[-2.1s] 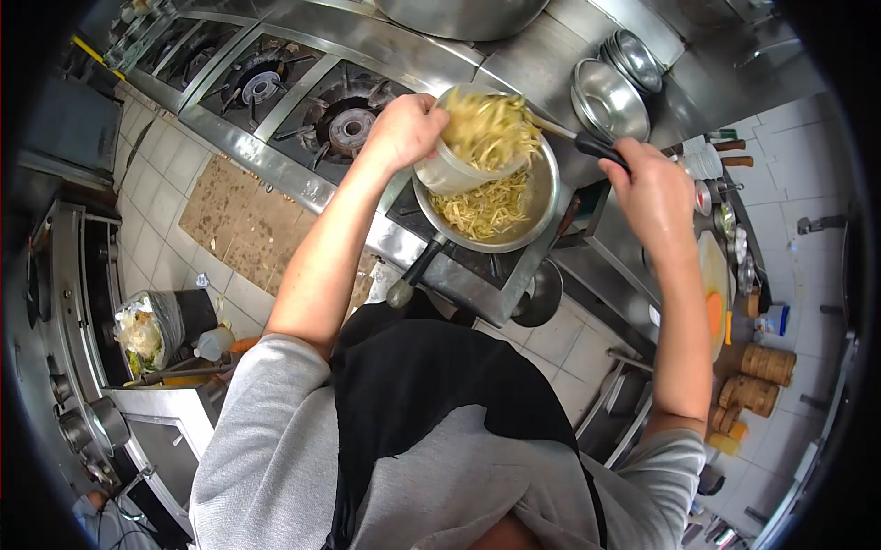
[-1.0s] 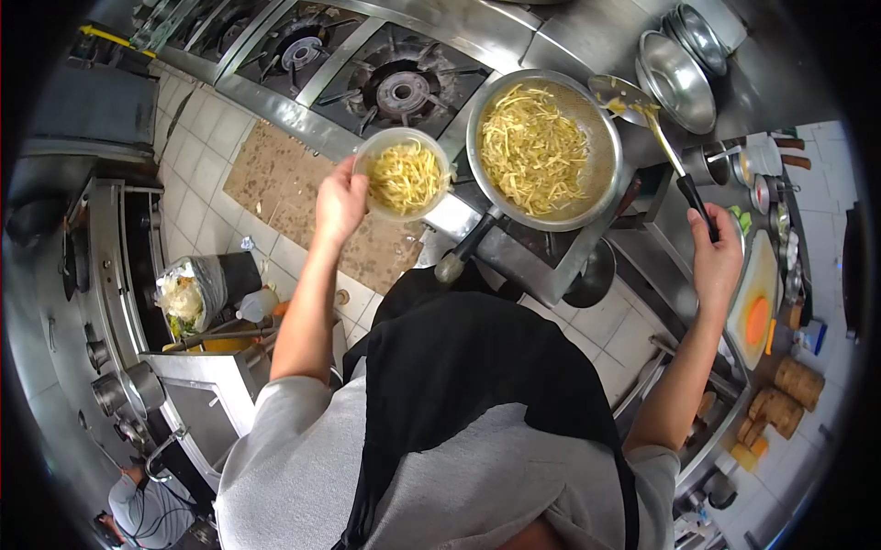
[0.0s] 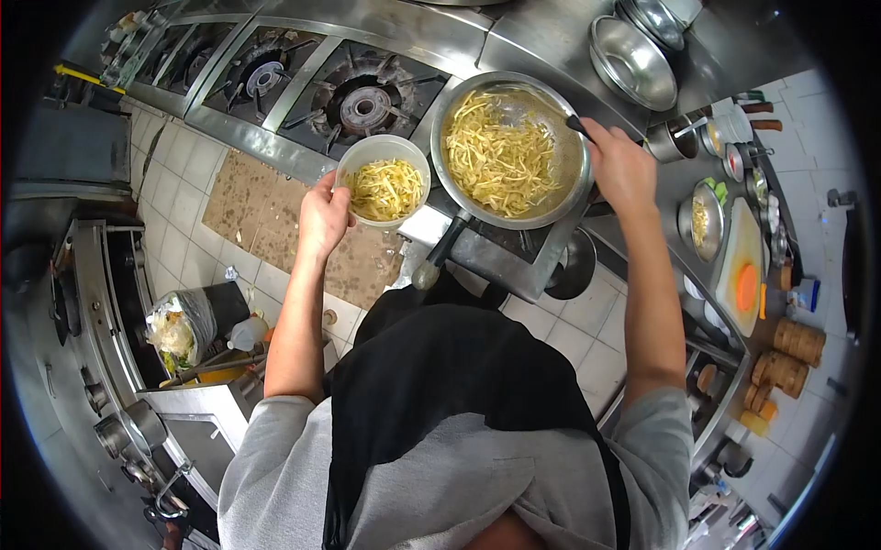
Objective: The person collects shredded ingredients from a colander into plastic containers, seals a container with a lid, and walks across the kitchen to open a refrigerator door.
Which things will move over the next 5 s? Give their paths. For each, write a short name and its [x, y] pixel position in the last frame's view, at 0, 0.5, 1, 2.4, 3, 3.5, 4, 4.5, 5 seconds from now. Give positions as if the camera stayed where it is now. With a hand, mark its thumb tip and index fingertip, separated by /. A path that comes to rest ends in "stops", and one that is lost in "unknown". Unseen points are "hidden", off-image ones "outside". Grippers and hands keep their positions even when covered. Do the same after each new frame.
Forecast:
translucent round plastic container: [384, 181] [380, 184] [378, 185] [402, 162] [473, 114] [509, 118] [402, 119] [373, 193] [396, 194]
long metal serving spoon with black handle: [562, 115] [542, 120] [570, 144] [569, 172] [623, 96] [629, 101] [584, 154] [572, 138] [581, 166]
left hand: [343, 190]/[344, 172] [341, 194]/[342, 176] [340, 197]/[341, 179] [346, 162]/[361, 148] [444, 74]/[440, 77] [465, 93]/[474, 93] [342, 121]/[358, 104] [328, 206]/[335, 186] [353, 204]/[358, 186]
right hand: [596, 145]/[588, 127] [582, 136]/[568, 120] [620, 173]/[613, 153] [611, 194]/[610, 198] [689, 127]/[689, 129] [699, 156]/[695, 131] [625, 173]/[627, 170] [618, 173]/[612, 152] [614, 197]/[612, 181]

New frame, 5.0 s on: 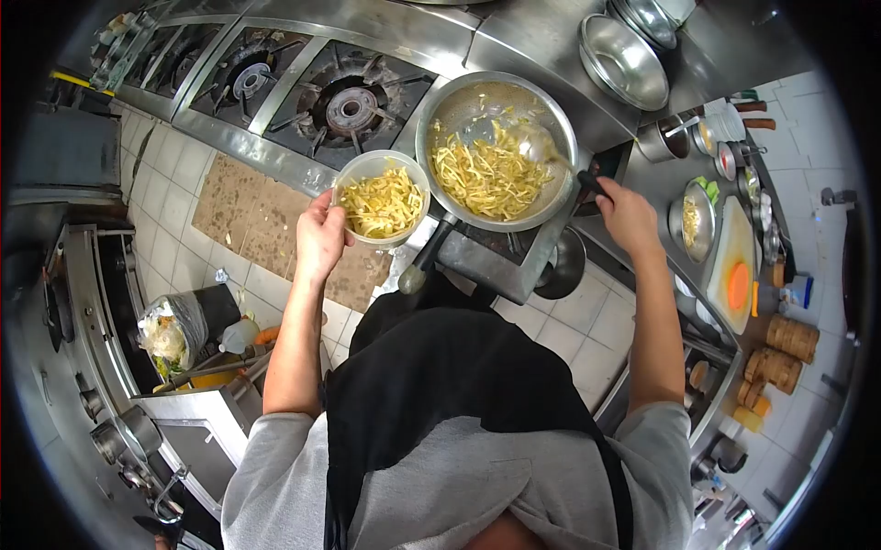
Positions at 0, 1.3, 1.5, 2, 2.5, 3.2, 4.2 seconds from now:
translucent round plastic container: [381, 198] [406, 138] [451, 118] [495, 107] [407, 114] [353, 168] [341, 173]
long metal serving spoon with black handle: [570, 168] [593, 159] [612, 125] [601, 124] [537, 223] [527, 135] [536, 209]
left hand: [337, 210]/[343, 191] [347, 140]/[362, 120] [398, 102]/[413, 96] [445, 92]/[459, 87] [349, 115]/[362, 102] [302, 182]/[314, 166] [293, 187]/[302, 173]
right hand: [603, 199]/[601, 183] [638, 206]/[629, 194] [669, 190]/[659, 172] [652, 206]/[654, 174] [584, 260]/[582, 236] [568, 191]/[559, 167] [576, 254]/[561, 231]

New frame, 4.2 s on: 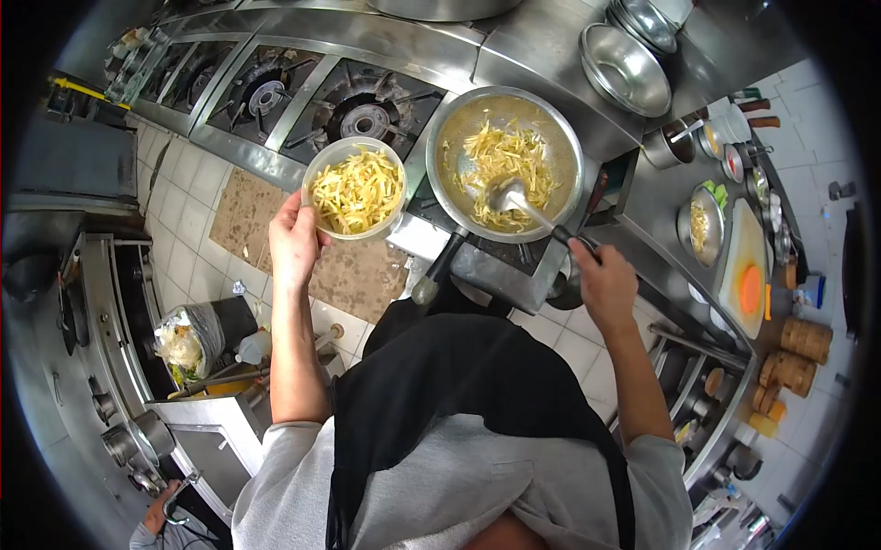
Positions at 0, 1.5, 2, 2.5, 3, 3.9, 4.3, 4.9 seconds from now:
translucent round plastic container: [354, 188] [396, 201] [400, 202] [401, 200] [411, 166] [521, 136] [515, 146] [501, 154]
long metal serving spoon with black handle: [542, 220] [571, 174] [585, 210] [517, 214] [574, 182] [590, 160] [585, 180] [638, 189]
left hand: [308, 202]/[317, 188] [358, 210]/[362, 193] [359, 210]/[368, 194] [358, 208]/[366, 191] [353, 168]/[368, 150] [483, 110]/[490, 115] [478, 128]/[488, 127] [464, 139]/[472, 132]
right hand: [583, 263]/[567, 240] [594, 211]/[597, 186] [605, 244]/[610, 221] [551, 244]/[542, 238] [617, 225]/[608, 215] [640, 244]/[637, 204] [650, 255]/[635, 216] [708, 268]/[701, 225]

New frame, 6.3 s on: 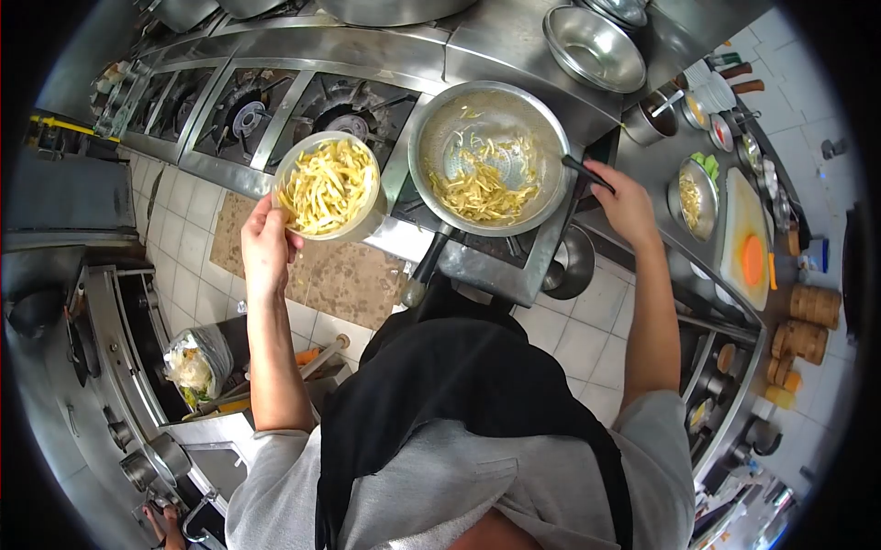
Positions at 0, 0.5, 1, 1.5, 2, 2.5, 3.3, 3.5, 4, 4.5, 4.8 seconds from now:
translucent round plastic container: [329, 187] [342, 202] [353, 199] [351, 194] [349, 203] [344, 204] [368, 203] [369, 206] [384, 206] [382, 187] [402, 136]
long metal serving spoon with black handle: [557, 157] [539, 150] [567, 195] [588, 195] [576, 198] [570, 187] [582, 192] [563, 185] [501, 217] [540, 176] [574, 116]
left hand: [280, 209]/[289, 188] [295, 216]/[297, 203] [307, 212]/[309, 205] [306, 206]/[310, 194] [297, 217]/[302, 203] [297, 217]/[301, 208] [323, 217]/[326, 209] [328, 222]/[334, 207] [344, 220]/[350, 203] [328, 199]/[339, 178] [345, 128]/[361, 117]
right hand: [598, 188]/[589, 166] [570, 178]/[559, 158] [581, 235]/[575, 211] [616, 248]/[613, 220] [633, 222]/[615, 200] [577, 231]/[585, 212] [590, 239]/[596, 215] [584, 233]/[587, 207] [539, 245]/[530, 234] [596, 222]/[583, 205] [650, 194]/[631, 165]

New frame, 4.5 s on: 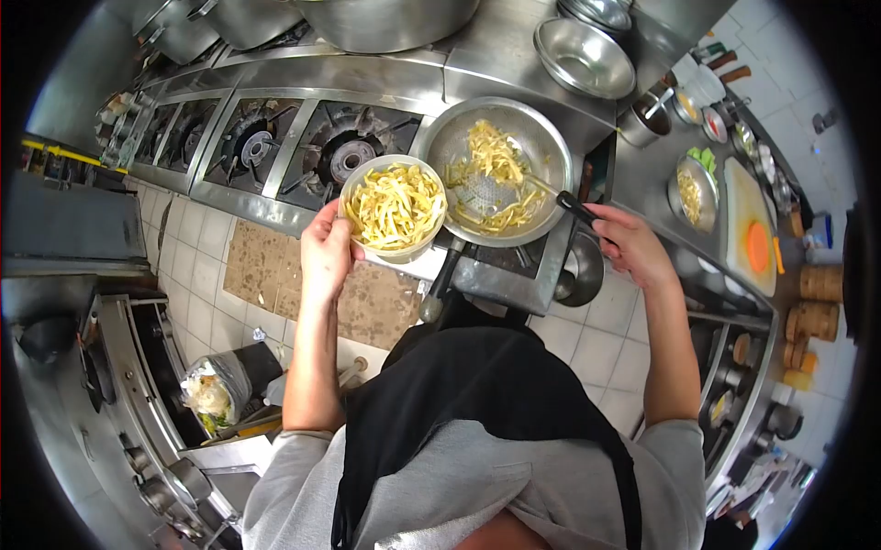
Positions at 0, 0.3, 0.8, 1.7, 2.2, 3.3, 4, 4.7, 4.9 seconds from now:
translucent round plastic container: [394, 208] [410, 157] [491, 142] [335, 179] [329, 230] [336, 231] [343, 230] [352, 231] [360, 228]
long metal serving spoon with black handle: [542, 186] [568, 126] [547, 149] [532, 176] [501, 230] [531, 185] [543, 194] [548, 202] [558, 190]
left hand: [344, 221]/[353, 201] [357, 153]/[370, 141] [450, 131]/[461, 124] [287, 201]/[294, 183] [292, 257]/[295, 239] [297, 256]/[301, 238] [304, 256]/[309, 237] [314, 254]/[319, 237] [321, 251]/[325, 233]
right hand: [599, 225]/[585, 210] [645, 190]/[625, 166] [610, 229]/[597, 190] [572, 220]/[563, 196] [557, 272]/[540, 251] [570, 231]/[559, 204] [593, 215]/[576, 194] [598, 226]/[587, 207] [602, 220]/[596, 200]

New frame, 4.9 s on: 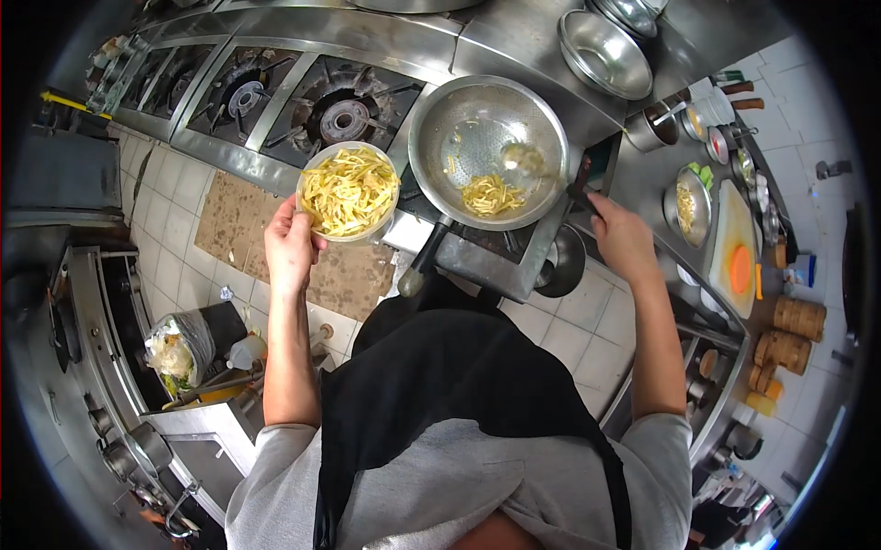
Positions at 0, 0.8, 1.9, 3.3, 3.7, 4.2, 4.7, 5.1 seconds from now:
translucent round plastic container: [348, 191] [388, 195] [403, 150] [343, 193] [362, 200] [389, 207] [389, 206] [384, 202]
long metal serving spoon with black handle: [562, 180] [500, 211] [478, 170] [528, 202] [518, 201] [494, 212] [497, 196] [463, 198]
left hand: [304, 212]/[311, 193] [346, 209]/[351, 192] [347, 158]/[363, 138] [297, 212]/[306, 194] [319, 220]/[326, 202] [347, 222]/[353, 207] [348, 218]/[353, 203] [341, 220]/[344, 198]
right hand: [602, 217]/[598, 197] [539, 247]/[535, 229] [552, 263]/[545, 222] [566, 241]/[561, 215] [556, 246]/[551, 222] [530, 257]/[526, 238] [545, 238]/[531, 223] [543, 267]/[530, 231]

